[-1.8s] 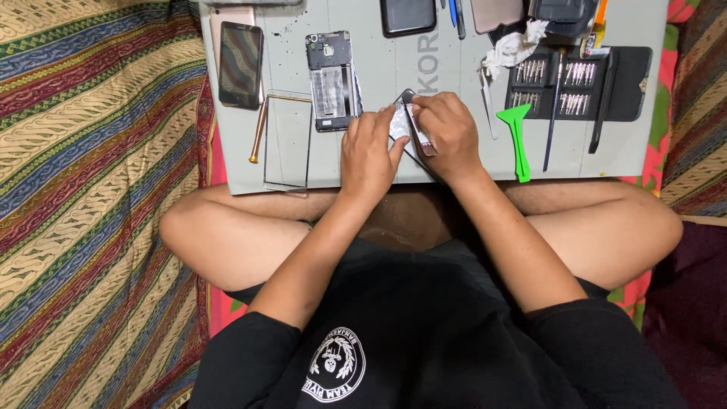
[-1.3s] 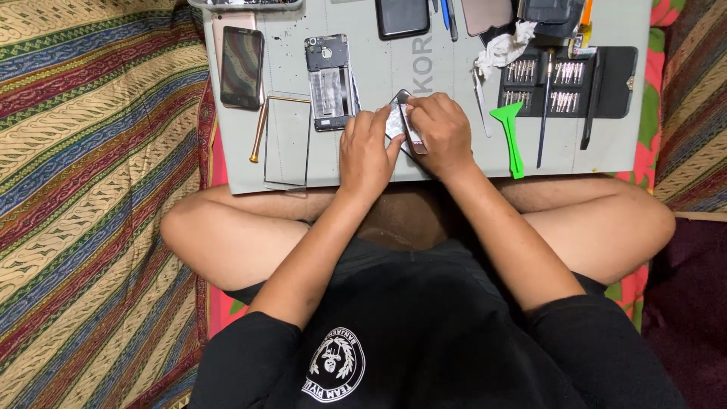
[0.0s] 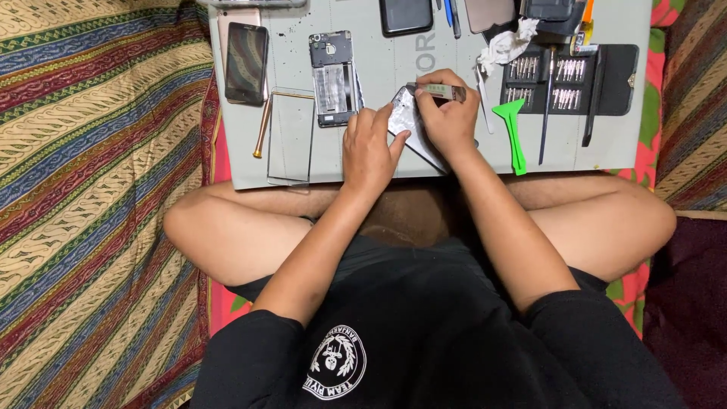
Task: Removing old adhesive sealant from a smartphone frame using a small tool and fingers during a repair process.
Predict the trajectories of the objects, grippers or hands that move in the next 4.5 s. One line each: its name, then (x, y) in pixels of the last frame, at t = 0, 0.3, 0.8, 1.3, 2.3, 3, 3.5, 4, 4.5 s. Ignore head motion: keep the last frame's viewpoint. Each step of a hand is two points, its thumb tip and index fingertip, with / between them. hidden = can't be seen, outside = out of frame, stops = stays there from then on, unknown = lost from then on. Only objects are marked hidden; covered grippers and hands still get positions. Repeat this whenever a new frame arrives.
flat metal pry tool with green lettering: (438, 91) (439, 88) (437, 80) (437, 94) (431, 97) (435, 94) (427, 98) (433, 96) (424, 103)
right hand: (423, 93)/(421, 83) (423, 91)/(422, 85) (415, 90)/(418, 82) (420, 93)/(421, 90) (410, 98)/(412, 94) (419, 93)/(418, 88) (411, 97)/(409, 92) (418, 95)/(416, 89) (407, 104)/(405, 101)

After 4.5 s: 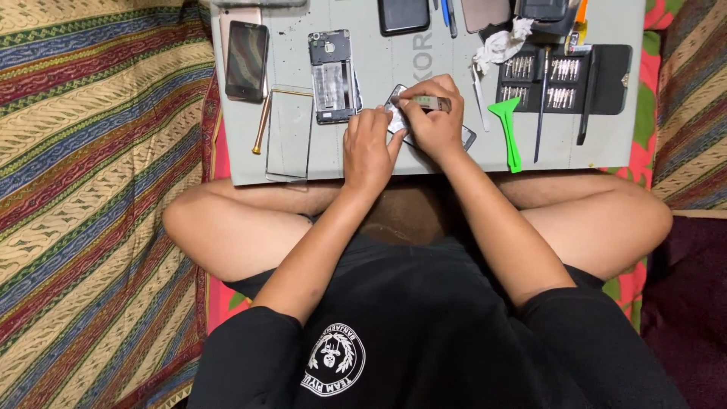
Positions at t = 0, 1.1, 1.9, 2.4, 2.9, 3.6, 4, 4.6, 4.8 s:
flat metal pry tool with green lettering: (423, 102) (425, 100) (443, 89) (446, 88) (447, 88) (434, 91) (432, 95) (422, 105) (416, 106)
left hand: (400, 133)/(389, 111) (401, 132)/(389, 111) (392, 92)/(384, 93) (390, 91)/(388, 86) (377, 92)/(375, 85) (394, 104)/(390, 92) stops
right hand: (406, 104)/(404, 100) (405, 101)/(404, 100) (427, 87)/(426, 80) (429, 87)/(429, 81) (430, 85)/(429, 80) (419, 90)/(420, 83) (417, 92)/(416, 83) (411, 102)/(413, 99) (406, 101)/(408, 98)

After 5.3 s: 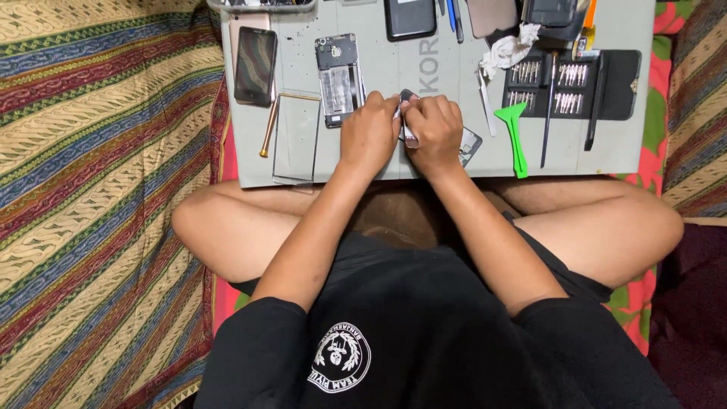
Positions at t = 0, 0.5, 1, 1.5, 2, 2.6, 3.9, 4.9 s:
flat metal pry tool with green lettering: (408, 125) (414, 118) (429, 111) (434, 109) (434, 108) (431, 105) (412, 118) (417, 111)
left hand: (394, 119)/(394, 102) (397, 121)/(394, 101) (435, 185)/(436, 177) (422, 175)/(406, 172) (417, 182)/(392, 183) (424, 210)/(405, 192) (382, 136)/(378, 123) (382, 135)/(380, 123)
right hand: (404, 100)/(407, 115) (398, 103)/(404, 112) (414, 98)/(420, 102) (417, 100)/(422, 104) (423, 107)/(427, 107) (413, 99)/(417, 97) (391, 118)/(400, 121) (396, 124)/(399, 119)

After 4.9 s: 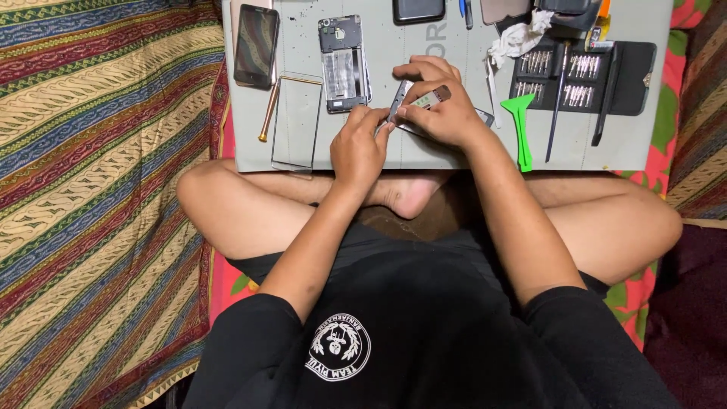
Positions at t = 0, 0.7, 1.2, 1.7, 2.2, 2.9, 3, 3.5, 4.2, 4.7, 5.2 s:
silver smartphone frame with black rim: (441, 112) (442, 117) (443, 119) (441, 119) (439, 122) (441, 92) (431, 94) (410, 51) (396, 82) (400, 65) (404, 66)
flat metal pry tool with green lettering: (425, 102) (448, 118) (493, 140) (519, 139) (524, 138) (536, 139) (533, 138) (533, 144) (521, 104) (480, 132) (466, 147)
left hand: (387, 126)/(386, 114) (388, 125)/(393, 104) (392, 125)/(395, 105) (403, 137)/(398, 104) (425, 146)/(435, 94) (429, 90)/(434, 88) (417, 108)/(422, 109) (401, 83)/(394, 76) (413, 89)/(402, 82) (366, 40)/(428, 29) (351, 48)/(433, 28)
right hand: (402, 116)/(406, 111) (428, 128)/(431, 124) (471, 147)/(477, 146) (498, 126)/(499, 116) (510, 120)/(506, 109) (522, 119)/(517, 110) (517, 120)/(513, 111) (522, 124)/(519, 108) (489, 96)/(498, 76) (447, 117)/(460, 94) (441, 124)/(453, 118)

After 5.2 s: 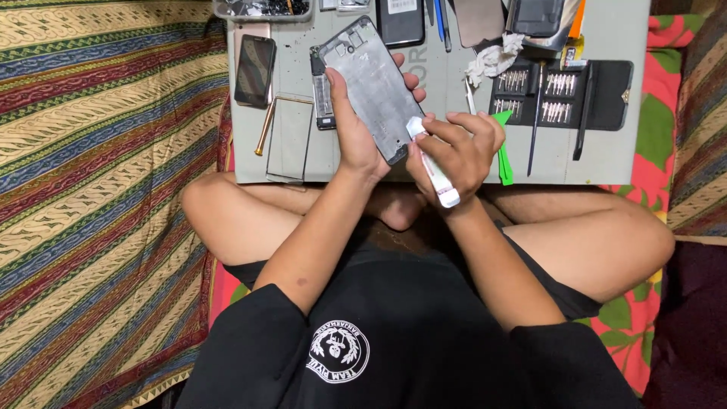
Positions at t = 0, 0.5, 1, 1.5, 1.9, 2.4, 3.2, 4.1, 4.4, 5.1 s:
silver smartphone frame with black rim: (375, 91) (370, 97) (369, 104) (369, 112) (361, 115) (364, 116) (373, 115) stops
flat metal pry tool with green lettering: (432, 164) (430, 173) (425, 189) (415, 205) (428, 192) (432, 190) (423, 206) (434, 194) (428, 201) (422, 209)
left hand: (322, 76)/(397, 57) (324, 87)/(392, 64) (323, 92)/(393, 68) (316, 100)/(392, 79) (311, 105)/(386, 81) (318, 107)/(391, 81) (329, 95)/(399, 75) (331, 98)/(401, 78) (331, 95)/(402, 75) (335, 100)/(400, 83)
right hand: (410, 142)/(417, 137) (408, 146)/(418, 147) (408, 158)/(417, 165) (400, 172)/(404, 184) (404, 165)/(414, 170) (403, 164)/(417, 169) (407, 168)/(409, 185) (411, 160)/(421, 169) (405, 170)/(416, 178) (402, 179)/(408, 183)

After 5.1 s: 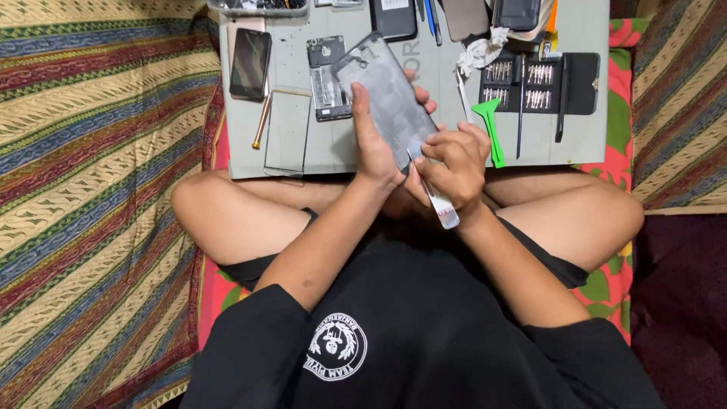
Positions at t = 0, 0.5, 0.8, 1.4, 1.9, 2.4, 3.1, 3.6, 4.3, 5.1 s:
silver smartphone frame with black rim: (387, 102) (394, 116) (394, 118) (397, 124) (399, 132) (398, 131) (412, 141) (413, 144) (406, 132) (411, 109)
flat metal pry tool with green lettering: (433, 189) (434, 189) (435, 190) (428, 194) (426, 188) (427, 171) (439, 160) (436, 155) (503, 129) (451, 135)
left hand: (349, 88)/(407, 74) (350, 99)/(415, 83) (349, 103)/(417, 85) (354, 109)/(420, 93) (355, 117)/(423, 102) (355, 116)/(416, 100) (374, 126)/(415, 116) (374, 139)/(405, 128) (395, 113)/(407, 122) (427, 139)/(405, 97)
right hand: (412, 162)/(419, 164) (411, 165)/(416, 170) (411, 164)/(416, 170) (406, 169)/(411, 176) (400, 165)/(411, 173) (403, 145)/(410, 156) (413, 140)/(416, 143) (413, 128)/(419, 137) (485, 115)/(492, 111) (422, 151)/(453, 115)

